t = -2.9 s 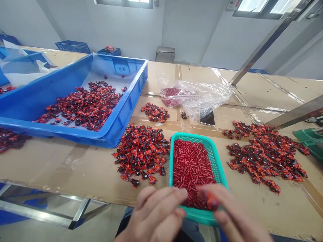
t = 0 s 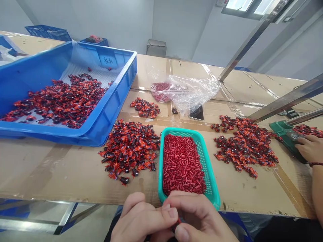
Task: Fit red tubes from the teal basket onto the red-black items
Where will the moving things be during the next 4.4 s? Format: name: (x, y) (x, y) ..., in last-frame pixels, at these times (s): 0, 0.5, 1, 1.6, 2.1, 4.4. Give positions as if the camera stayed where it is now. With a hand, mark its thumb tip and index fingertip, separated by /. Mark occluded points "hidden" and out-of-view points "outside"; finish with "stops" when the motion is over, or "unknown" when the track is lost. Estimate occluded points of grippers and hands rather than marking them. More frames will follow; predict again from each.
red-black item: (177, 222) (177, 214) hidden hidden hidden hidden
red-black item: (124, 180) (124, 180) (134, 186) (148, 195) (160, 208) hidden
right hand: (172, 238)/(165, 236) (177, 223)/(166, 218) (235, 144)/(240, 148) (182, 174)/(179, 178) (164, 210)/(168, 215) (227, 149)/(230, 143)

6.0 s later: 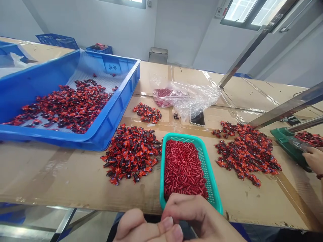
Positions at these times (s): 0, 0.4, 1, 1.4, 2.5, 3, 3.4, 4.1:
red-black item: hidden hidden hidden (146, 192) (170, 218) (179, 234) hidden hidden

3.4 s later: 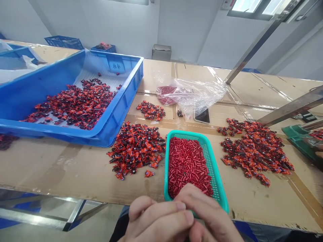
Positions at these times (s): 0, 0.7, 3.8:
right hand: (198, 215)/(178, 199) (206, 175)/(200, 167) unknown

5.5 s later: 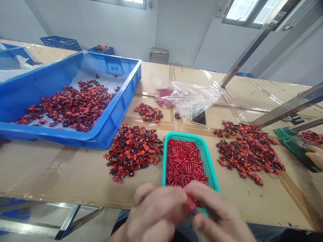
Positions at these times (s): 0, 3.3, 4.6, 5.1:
red-black item: hidden hidden (166, 190) (179, 196)
left hand: (169, 209)/(181, 210) (169, 205)/(175, 211) (158, 192)/(163, 188) (162, 203)/(169, 228)
right hand: (196, 219)/(180, 201) (191, 214)/(178, 213) (193, 183)/(189, 188) (176, 207)/(179, 207)

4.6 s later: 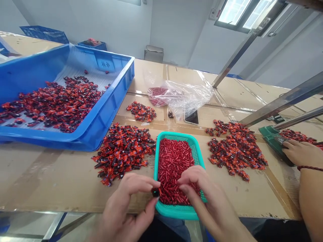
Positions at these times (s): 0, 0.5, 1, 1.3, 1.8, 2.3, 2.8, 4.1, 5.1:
red-black item: (155, 192) (169, 198) (184, 204) hidden hidden hidden hidden hidden hidden
red-black item: hidden hidden hidden hidden (147, 162) (155, 191) hidden (193, 217) hidden
left hand: (148, 194)/(152, 190) (151, 206)/(157, 233) (169, 198)/(173, 205) (148, 152)/(154, 152) (146, 163)/(145, 164) (151, 186)/(149, 199) (151, 196)/(155, 218) (167, 196)/(176, 200) (151, 151)/(153, 149)
right hand: (183, 183)/(179, 188) (165, 210)/(168, 210) (181, 211)/(172, 211) (219, 152)/(221, 154) (178, 170)/(173, 167) (180, 171)/(178, 176) (173, 194)/(174, 205) (220, 201)/(201, 192) (182, 174)/(181, 171)

